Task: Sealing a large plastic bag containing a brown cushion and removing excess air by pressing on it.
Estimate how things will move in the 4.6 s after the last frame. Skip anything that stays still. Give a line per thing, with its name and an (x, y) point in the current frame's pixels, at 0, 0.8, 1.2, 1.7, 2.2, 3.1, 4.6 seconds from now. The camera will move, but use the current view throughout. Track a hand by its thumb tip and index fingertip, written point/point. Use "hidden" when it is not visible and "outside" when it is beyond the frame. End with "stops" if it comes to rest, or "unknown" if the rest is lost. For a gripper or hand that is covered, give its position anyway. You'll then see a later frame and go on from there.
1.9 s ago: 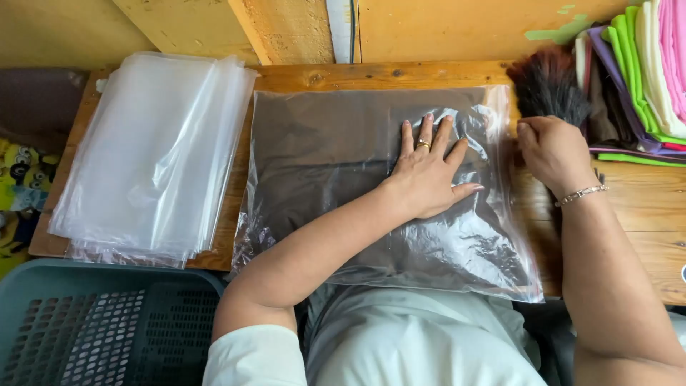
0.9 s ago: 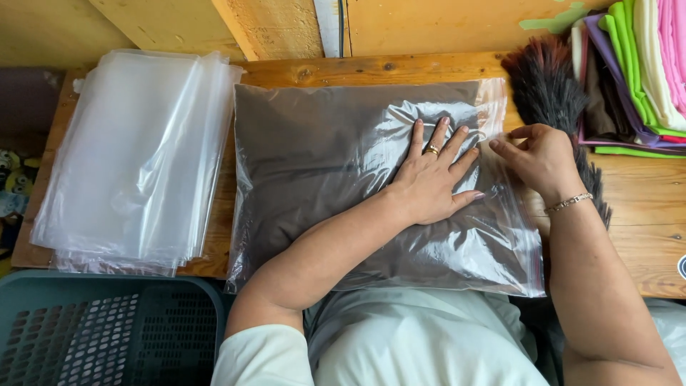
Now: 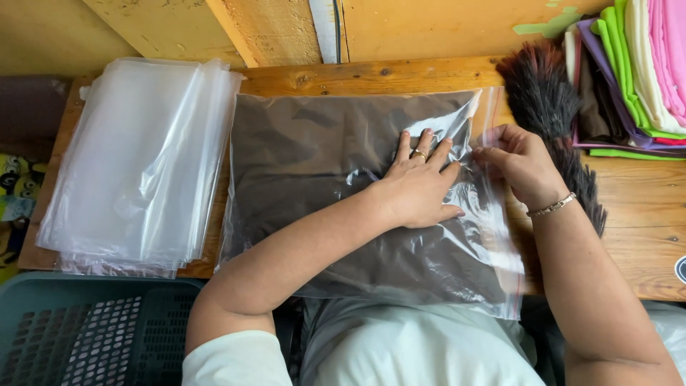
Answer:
clear zip bag with brown cushion: (367, 197) (360, 203) (358, 202) stops
left hand: (464, 210)/(456, 166) (473, 103)/(467, 101) (470, 99)/(465, 98) (473, 98)/(469, 103) (474, 103)/(478, 101) (476, 112)/(481, 107) (476, 117)/(459, 126)
right hand: (476, 151)/(482, 144) (471, 152)/(467, 144) (475, 148)/(473, 143) (473, 123)/(481, 127) (476, 117)/(477, 123) (476, 116)/(483, 118) (485, 116)/(490, 111)

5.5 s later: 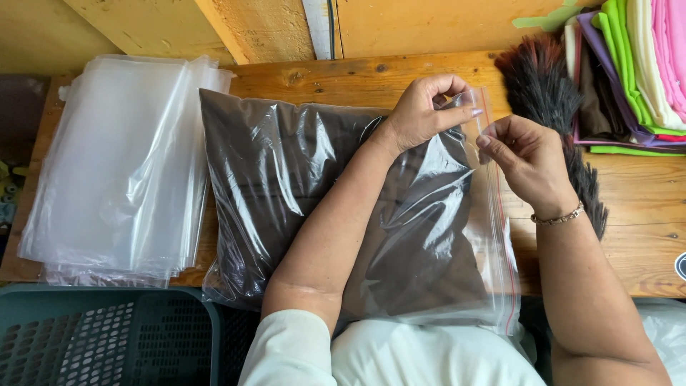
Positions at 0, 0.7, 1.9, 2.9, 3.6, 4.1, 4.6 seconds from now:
left hand: (479, 110)/(469, 108) (481, 116)/(467, 117) (479, 102)/(465, 110) (488, 118)/(465, 124) (485, 114)/(482, 122) (488, 118)/(485, 114) (488, 130)/(486, 113)
right hand: (479, 138)/(482, 146) (476, 144)/(478, 157) (477, 139)/(481, 146) (480, 137)/(489, 141) (478, 137)/(492, 127) (481, 130)/(496, 124) (484, 127)/(497, 115)

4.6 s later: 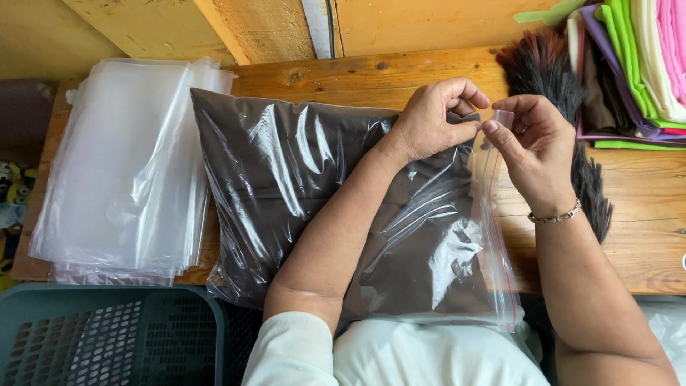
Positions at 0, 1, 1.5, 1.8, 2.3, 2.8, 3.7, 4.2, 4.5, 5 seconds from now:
clear zip bag with brown cushion: (354, 207) (352, 207) (353, 209) (351, 209) (347, 208) (344, 208) (339, 202) stops
left hand: (487, 126)/(485, 109) (482, 111)/(465, 118) (484, 119)/(475, 122) (482, 122)/(466, 130) (460, 78)/(453, 94) (464, 109)/(455, 103) (442, 80)/(429, 80) (442, 80)/(424, 80) (446, 84)/(432, 80) (445, 88)/(432, 83)
right hand: (483, 123)/(496, 111) (477, 139)/(484, 142) (479, 135)/(482, 141) (479, 132)/(481, 134) (469, 146)/(476, 154) (460, 159)/(471, 168) (452, 164)/(460, 171) (449, 161)/(455, 168) stops

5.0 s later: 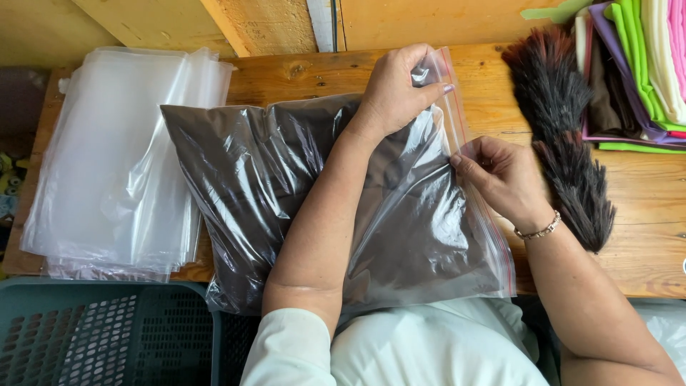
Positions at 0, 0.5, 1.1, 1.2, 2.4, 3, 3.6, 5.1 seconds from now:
left hand: (452, 85)/(439, 80) (455, 85)/(446, 81) (459, 90)/(450, 82) (460, 91)/(451, 85) (475, 108)/(467, 101) (463, 98)/(454, 90) (452, 88)/(440, 83) (437, 75)/(424, 72)
right hand: (453, 159)/(459, 167) (456, 155)/(465, 169) (459, 146)/(466, 149) (459, 146)/(467, 150) (465, 135)/(470, 146) (461, 156)/(470, 166) (458, 162)/(464, 172) (453, 169)/(456, 170)

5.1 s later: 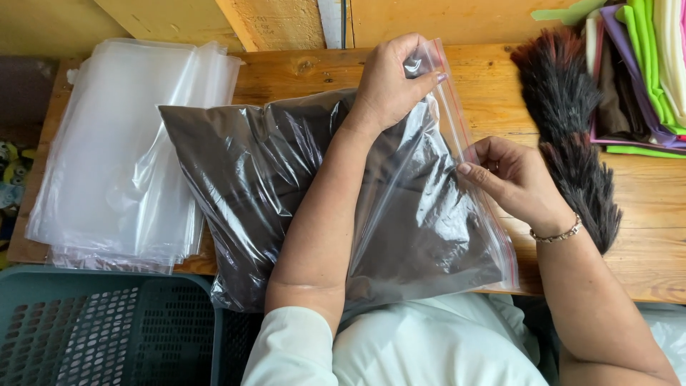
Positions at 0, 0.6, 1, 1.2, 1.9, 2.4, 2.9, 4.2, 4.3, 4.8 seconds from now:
clear zip bag with brown cushion: (340, 198) (341, 198) (347, 198) (347, 198) (345, 198) (334, 195) (334, 196) (323, 195) stops
left hand: (447, 73)/(434, 70) (453, 103)/(456, 69) (472, 116)/(477, 80) (475, 91)/(470, 95) (447, 59)/(423, 77) (418, 47)/(403, 64) (417, 53)/(399, 68) (388, 43)/(370, 61) (387, 42)/(369, 61) (386, 40)/(374, 56)
right hand: (460, 168)/(463, 169) (460, 169)/(463, 161) (470, 156)/(476, 161) (466, 158)/(469, 143) (464, 173)/(477, 188) (455, 188)/(476, 199) (459, 180)/(463, 190) (490, 243)/(482, 256) (492, 243)/(488, 261) (499, 250)/(498, 248)

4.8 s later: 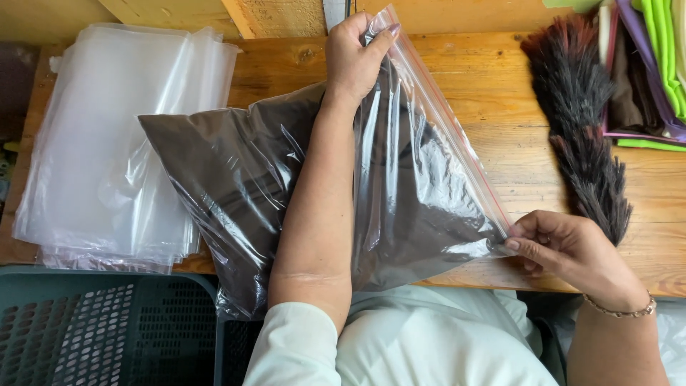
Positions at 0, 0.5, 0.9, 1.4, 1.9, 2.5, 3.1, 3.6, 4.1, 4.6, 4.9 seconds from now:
left hand: (396, 26)/(383, 44) (404, 30)/(388, 53) (406, 31)/(389, 52) (406, 31)/(384, 53) (408, 31)/(388, 50) (408, 32)/(389, 50) (409, 32)/(390, 50) (412, 34)/(389, 54) (411, 32)/(393, 51) (408, 28)/(393, 46) (408, 29)/(399, 42)
right hand: (511, 247)/(509, 244) (504, 238)/(513, 250) (493, 237)/(491, 231) (510, 238)/(511, 226) (485, 239)/(493, 206) (493, 242)/(502, 205) (491, 238)/(496, 204) (479, 242)/(482, 189) (489, 228)/(485, 216) (495, 226)/(496, 236) (496, 228)/(493, 233)

